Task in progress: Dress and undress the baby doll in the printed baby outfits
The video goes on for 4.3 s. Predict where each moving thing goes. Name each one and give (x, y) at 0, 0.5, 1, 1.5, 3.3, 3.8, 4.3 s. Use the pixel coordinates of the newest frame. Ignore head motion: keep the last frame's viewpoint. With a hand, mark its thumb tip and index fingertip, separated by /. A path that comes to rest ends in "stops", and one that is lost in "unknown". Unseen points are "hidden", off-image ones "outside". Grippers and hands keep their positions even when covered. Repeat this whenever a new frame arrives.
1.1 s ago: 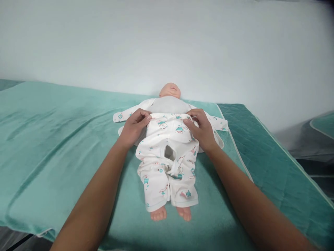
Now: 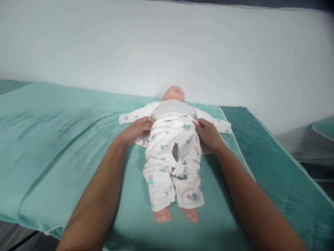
left hand: (155, 129)/(155, 126) (155, 135)/(156, 124) (157, 133)/(160, 129) (156, 129)/(162, 125) (159, 126)/(162, 119) (161, 124)/(163, 118) (163, 131)/(166, 121)
right hand: (193, 123)/(192, 127) (192, 128)/(192, 127) (189, 133)/(189, 128) (188, 126)/(186, 122) (183, 130)/(183, 116) (184, 128)/(185, 122) (186, 127)/(185, 122)

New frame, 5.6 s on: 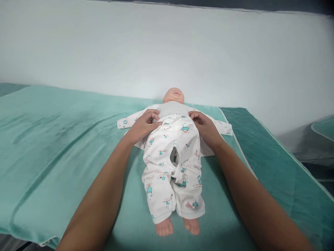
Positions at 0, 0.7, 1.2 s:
left hand: (162, 124)/(158, 123) (160, 109)/(156, 112) (164, 107)/(161, 110)
right hand: (189, 121)/(190, 121) (187, 112)/(189, 115) (184, 110)/(186, 114)

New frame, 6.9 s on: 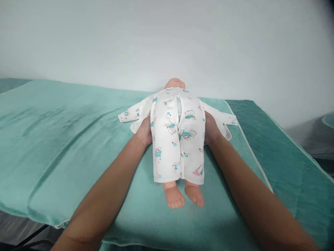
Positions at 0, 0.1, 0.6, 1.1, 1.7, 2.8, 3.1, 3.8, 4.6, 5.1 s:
white printed baby pants: (178, 135) (178, 136) (179, 145) (179, 143) (180, 159) (188, 161) (182, 160) (179, 141) (176, 154) (176, 154)
white printed baby shirt: (176, 112) (176, 112) (176, 112) (176, 112) (176, 112) (176, 112) (176, 112) (176, 112) (175, 120) (176, 122)
baby doll: (175, 97) (176, 97) (179, 104) (179, 104) (179, 104) (179, 104) (179, 104) (178, 98) (173, 101) (173, 101)
left hand: (163, 114)/(165, 111) (163, 115)/(167, 113) (157, 169)/(156, 156) (157, 189)/(161, 187) (154, 205)/(157, 205) (194, 215)/(204, 217) (173, 204)/(181, 204) (166, 140)/(167, 131) (141, 139)/(145, 140) (135, 126)/(133, 129)
right hand: (195, 109)/(190, 112) (193, 113)/(191, 111) (203, 175)/(202, 163) (179, 186)/(174, 184) (202, 206)/(194, 208) (217, 222)/(216, 228) (215, 202)/(215, 207) (188, 144)/(184, 136) (208, 149)/(203, 149) (216, 119)/(218, 123)

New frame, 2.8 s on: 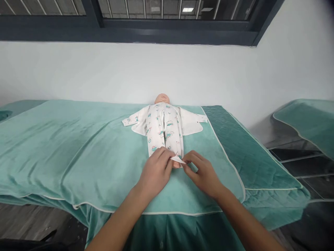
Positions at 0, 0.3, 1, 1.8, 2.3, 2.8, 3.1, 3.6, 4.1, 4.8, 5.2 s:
white printed baby pants: (165, 131) (164, 134) (165, 131) (162, 137) stops
white printed baby shirt: (164, 119) (164, 119) (164, 119) (164, 121) (165, 123) (164, 123) (164, 121) (166, 126) stops
left hand: (171, 159)/(176, 160) (160, 157)/(164, 157) (157, 133)/(158, 128) (140, 134)/(143, 135) (135, 126)/(134, 129) unknown
right hand: (184, 165)/(183, 166) (186, 159)/(186, 163) (173, 135)/(170, 130) (186, 136)/(183, 137) (189, 116)/(191, 119) (170, 101)/(172, 107) (164, 105)/(169, 108) (166, 102)/(166, 105) (164, 98)/(163, 99) (164, 102)/(163, 102) (162, 105)/(162, 103)

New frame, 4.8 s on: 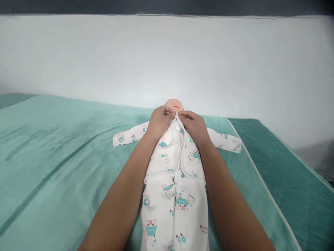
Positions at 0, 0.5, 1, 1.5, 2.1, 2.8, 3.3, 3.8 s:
left hand: (174, 115)/(174, 114) (173, 119)/(175, 115) (175, 116)/(177, 119) (174, 118)/(178, 120) (172, 120)/(177, 120) (173, 131)/(171, 132) (175, 128)/(176, 130) (177, 130)/(176, 130)
right hand: (179, 117)/(177, 116) (176, 121)/(176, 117) (182, 119)/(181, 117) (185, 117)/(180, 116) (184, 130)/(178, 124) (183, 131)/(187, 135) (179, 130)/(180, 130) (174, 138)/(177, 132)

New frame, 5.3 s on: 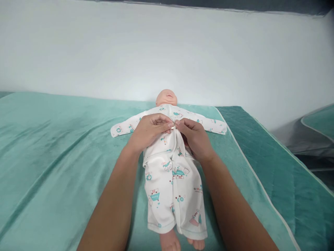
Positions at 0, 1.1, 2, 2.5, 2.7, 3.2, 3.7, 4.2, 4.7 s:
left hand: (175, 123)/(173, 127) (173, 129)/(174, 130) (176, 132)/(173, 136) (169, 135)/(172, 134) (168, 136)/(172, 134) (167, 136)/(170, 130) stops
right hand: (176, 121)/(180, 134) (175, 121)/(180, 137) (174, 120)/(177, 130) (174, 122)/(176, 129) (173, 122)/(176, 130) (173, 133)/(175, 129) (176, 140)/(172, 133) (175, 138)/(171, 135) (177, 136)/(173, 130)

